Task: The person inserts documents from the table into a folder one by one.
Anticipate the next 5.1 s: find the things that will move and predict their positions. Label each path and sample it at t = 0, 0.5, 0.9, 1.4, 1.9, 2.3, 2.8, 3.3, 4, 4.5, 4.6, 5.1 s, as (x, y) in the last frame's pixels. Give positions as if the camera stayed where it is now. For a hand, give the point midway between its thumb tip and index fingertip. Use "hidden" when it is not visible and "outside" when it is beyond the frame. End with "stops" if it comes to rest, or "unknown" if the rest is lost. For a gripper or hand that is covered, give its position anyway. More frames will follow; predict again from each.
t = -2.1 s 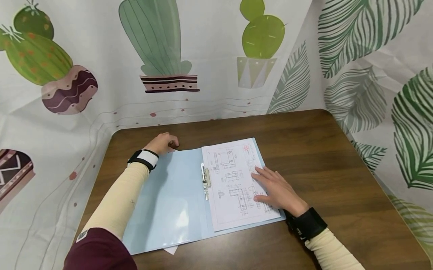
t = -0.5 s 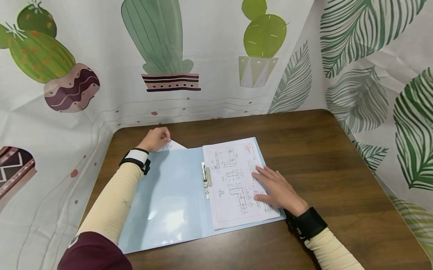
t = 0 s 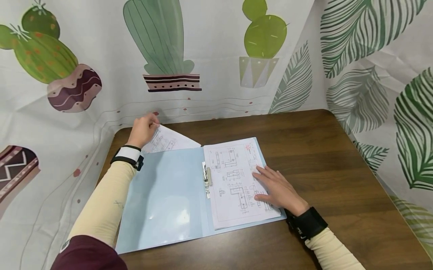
white sheet with technical drawing: (164, 143) (159, 138) (157, 129) (161, 114) (175, 109) (188, 119) (199, 134) (207, 144) (225, 146) (244, 154) (245, 157) (244, 172)
left hand: (155, 124) (144, 108) (133, 94) (124, 78) (131, 78) (145, 87) (155, 97) (162, 105) (172, 118) (188, 162) (191, 168) (195, 184)

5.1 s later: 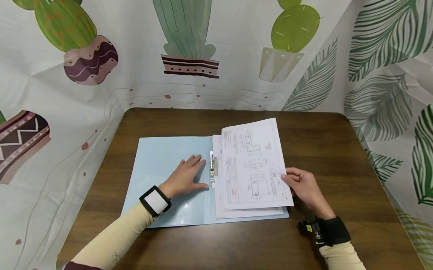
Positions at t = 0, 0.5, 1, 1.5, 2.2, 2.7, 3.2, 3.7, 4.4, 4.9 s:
white sheet with technical drawing: (254, 167) (249, 175) (247, 174) stops
right hand: (278, 174) (272, 180) (269, 181) (271, 178) (258, 185) (257, 189) stops

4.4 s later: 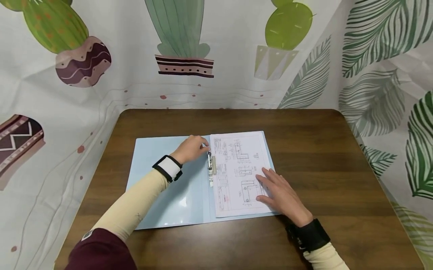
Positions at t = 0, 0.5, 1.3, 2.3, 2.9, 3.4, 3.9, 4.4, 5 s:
left hand: (207, 148) (208, 152) (207, 169) (209, 182) stops

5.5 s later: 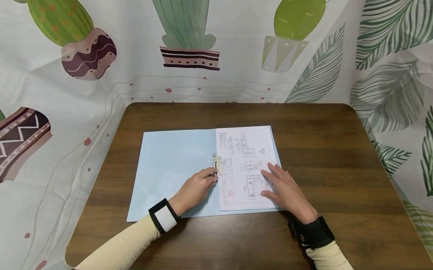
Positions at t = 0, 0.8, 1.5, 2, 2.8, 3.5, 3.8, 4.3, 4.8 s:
light blue folder: (210, 171) (210, 171) (209, 174) (210, 174) (233, 169) (245, 168) stops
left hand: (214, 180) (171, 172) (133, 169) (133, 153) (222, 145) (244, 166) (245, 170) (245, 174) unknown
right hand: (259, 183) (260, 185) (259, 185) (260, 185) (260, 185) (271, 176) (283, 172) (286, 167) unknown

